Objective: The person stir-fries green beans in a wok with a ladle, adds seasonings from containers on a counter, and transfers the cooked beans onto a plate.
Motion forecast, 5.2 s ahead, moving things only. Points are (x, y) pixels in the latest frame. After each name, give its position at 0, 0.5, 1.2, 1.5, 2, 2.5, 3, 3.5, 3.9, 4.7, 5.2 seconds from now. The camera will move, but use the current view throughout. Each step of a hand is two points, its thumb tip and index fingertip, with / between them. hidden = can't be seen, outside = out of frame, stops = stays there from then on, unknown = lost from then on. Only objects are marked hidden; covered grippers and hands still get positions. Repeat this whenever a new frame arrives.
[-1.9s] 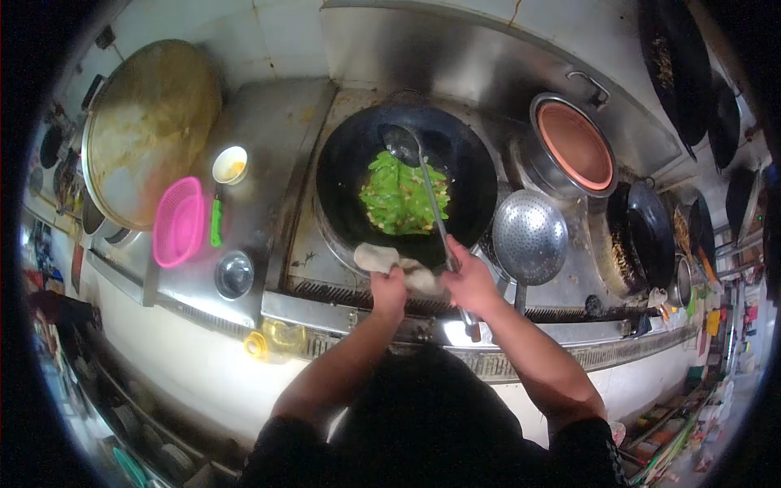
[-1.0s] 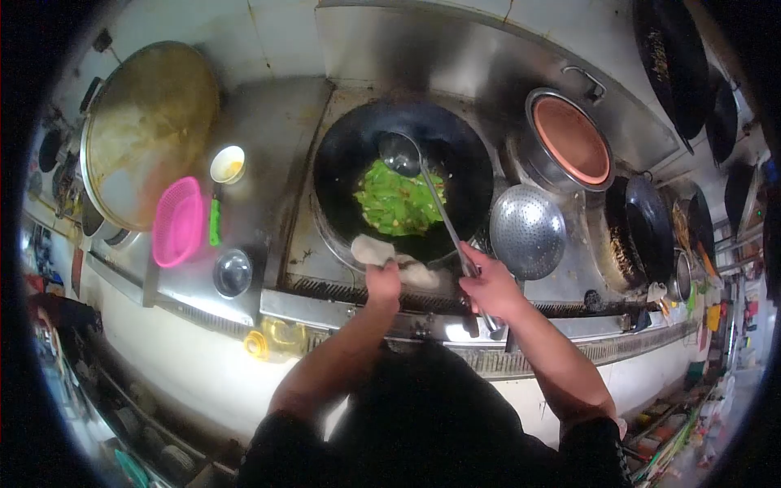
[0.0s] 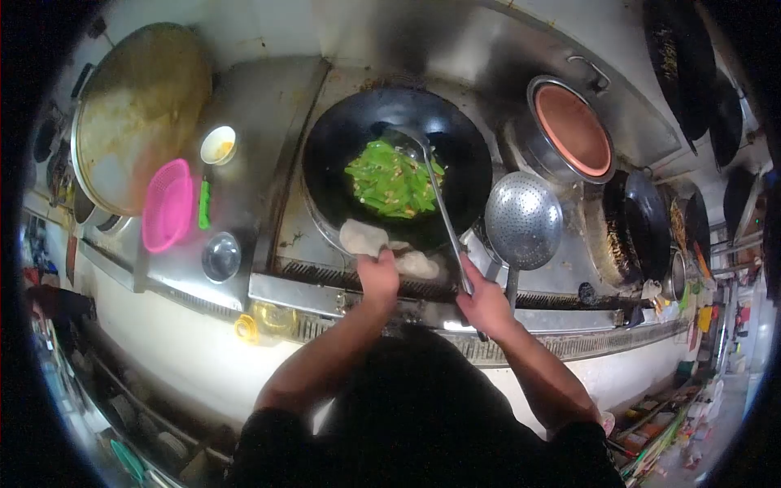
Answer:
long steel ladle: (437, 195) (435, 201) (459, 214) (465, 230) (467, 250) (477, 233) (483, 231) (453, 225) (425, 246) (459, 259) (454, 241)
left hand: (385, 250)/(376, 239) (386, 248)/(380, 237) (378, 279)/(380, 278) (388, 259)/(382, 231) (422, 263)/(426, 228) (428, 333)/(442, 325) (392, 249)/(399, 244) (394, 250)/(399, 243) (389, 250)/(395, 244) (385, 247)/(381, 241) (386, 250)/(384, 244)
right hand: (461, 296)/(466, 256) (458, 290)/(460, 254) (496, 323)/(493, 276) (513, 360)/(511, 309) (513, 383)/(511, 331) (512, 362)/(512, 312) (502, 349)/(508, 300) (502, 345)/(501, 303) (481, 342)/(473, 302) (519, 343)/(509, 303) (483, 343)/(489, 309)

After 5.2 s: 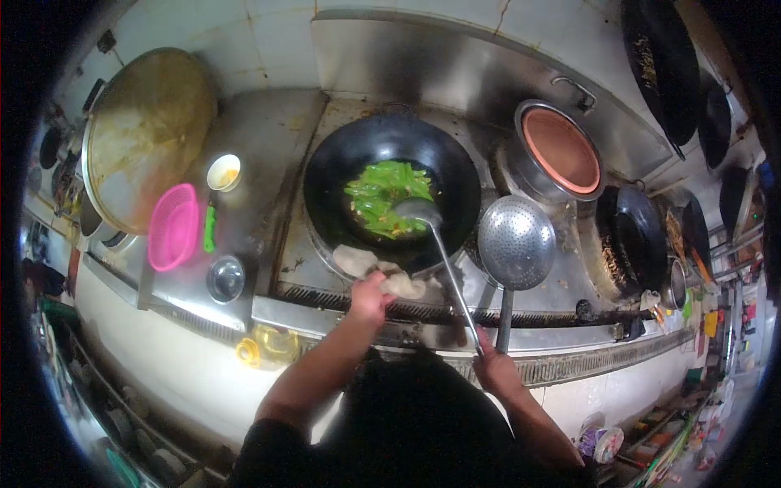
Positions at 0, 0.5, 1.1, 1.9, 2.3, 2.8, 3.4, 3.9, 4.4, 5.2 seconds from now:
long steel ladle: (447, 264) (447, 264) (447, 264) (447, 263) (448, 263) (452, 206) (424, 240) (440, 229) (409, 238) (444, 220)
green beans: (388, 198) (390, 198) (390, 198) (390, 198) (390, 198) (388, 199) (369, 210) (378, 206) (360, 205) (374, 211)
right hand: (478, 360)/(482, 327) (480, 361)/(483, 328) (480, 361)/(484, 325) (483, 359)/(485, 327) (481, 360)/(486, 325) (466, 279)/(473, 245) (460, 325)/(456, 285) (456, 309)/(460, 272) (437, 324)/(437, 283) (482, 306)/(476, 269)

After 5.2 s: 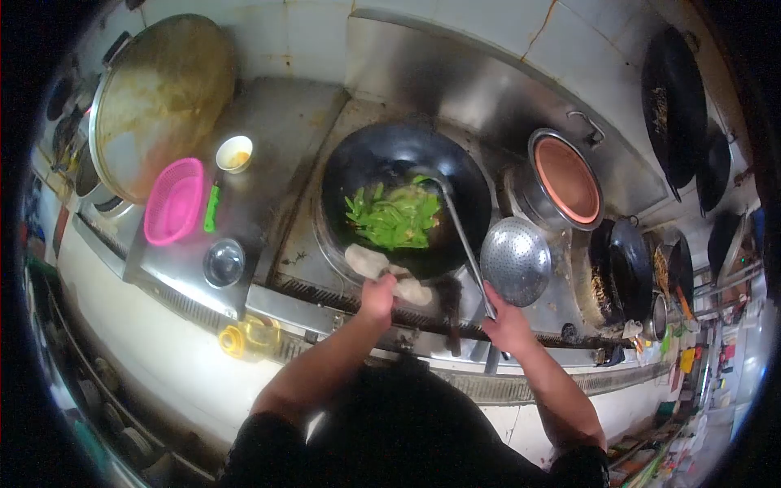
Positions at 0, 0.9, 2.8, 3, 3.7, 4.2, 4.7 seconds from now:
long steel ladle: (460, 232) (424, 230) outside outside outside outside outside
green beans: (394, 215) (411, 198) hidden hidden hidden hidden hidden
left hand: (393, 276)/(398, 270) (391, 274)/(388, 270) outside outside outside unknown
right hand: (487, 317)/(485, 282) (462, 339)/(466, 297) outside outside outside stops

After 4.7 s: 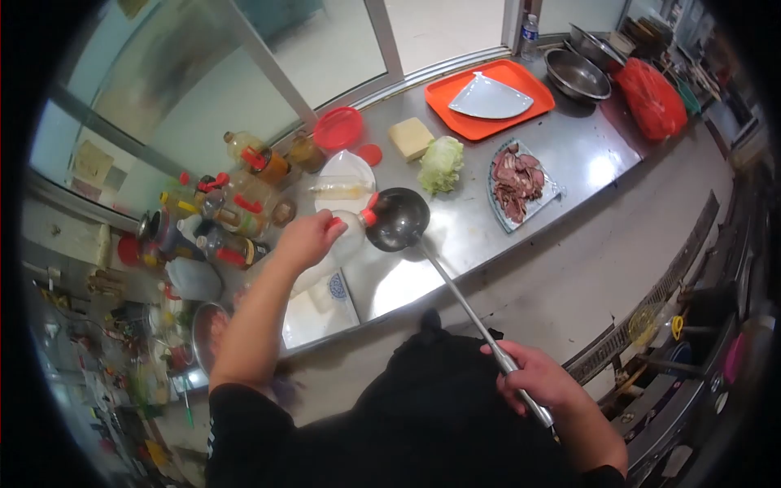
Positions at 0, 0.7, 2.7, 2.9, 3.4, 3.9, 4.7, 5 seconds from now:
long steel ladle: (449, 283) (471, 293) (462, 297) (462, 297) (463, 299) (464, 301) (456, 295) (443, 283)
clear plastic bottle with red cap and handle: (320, 244) (301, 244) (286, 238) (286, 238) (286, 240) (287, 241) (315, 248) (297, 225)
left hand: (344, 227)/(330, 227) (362, 230)/(343, 228) (366, 242)/(349, 234) (366, 242)/(348, 234) (370, 247)/(352, 237) (371, 249)/(354, 241) (354, 237)/(341, 231) (274, 221)/(275, 215)

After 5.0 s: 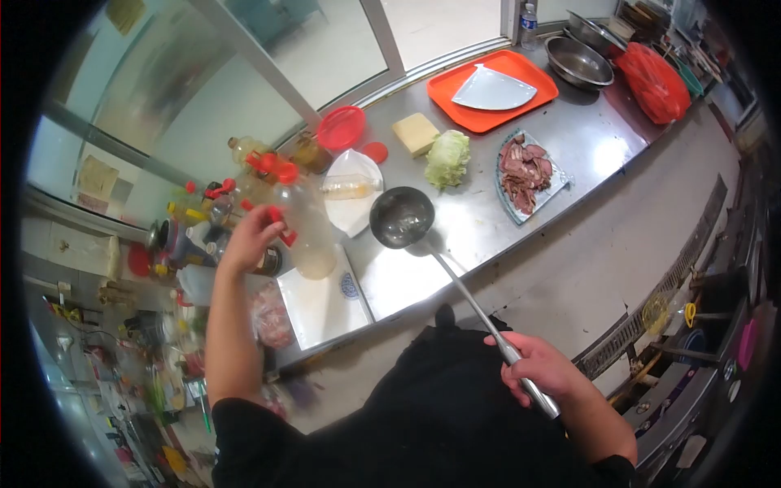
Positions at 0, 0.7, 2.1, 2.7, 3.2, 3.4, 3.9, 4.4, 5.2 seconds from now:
long steel ladle: (454, 278) (451, 279) hidden hidden hidden hidden (686, 474) (687, 473) hidden
clear plastic bottle with red cap and handle: (305, 227) (279, 226) hidden hidden hidden hidden hidden hidden hidden
left hand: (281, 224)/(283, 218) (278, 245)/(267, 245) (650, 353)/(649, 345) (692, 452)/(687, 453) (683, 455)/(681, 455) (683, 455)/(682, 456) (688, 457)/(686, 458) stops
right hand: (512, 375)/(489, 343) (496, 377)/(477, 344) unknown

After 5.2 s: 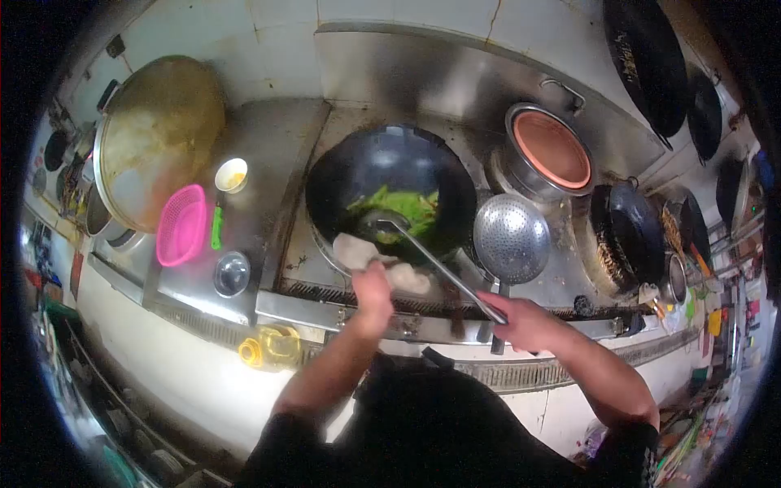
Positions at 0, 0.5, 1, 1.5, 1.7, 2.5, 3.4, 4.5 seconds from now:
black wok: (390, 196) (388, 196) (386, 203) (389, 196) (389, 196) (389, 196) (389, 195) outside
long steel ladle: (434, 261) (436, 256) (425, 248) (426, 259) (442, 261) (467, 261) (422, 211) outside
beige cloth: (378, 262) (376, 266) (371, 283) (371, 261) (369, 262) (369, 262) (372, 261) outside
green beans: (395, 213) (394, 208) (389, 199) (390, 195) (389, 196) (389, 196) (384, 205) outside
left hand: (387, 276)/(393, 274) (377, 274)/(378, 271) (373, 291)/(374, 283) (370, 258)/(366, 254) (364, 263)/(377, 267) (433, 360)/(421, 345) (372, 265)/(370, 260) outside
right hand: (495, 333)/(482, 290) (498, 330)/(486, 291) (485, 330)/(474, 292) (488, 346)/(480, 309) (504, 346)/(496, 316) (529, 330)/(521, 302) (493, 263)/(483, 234) outside

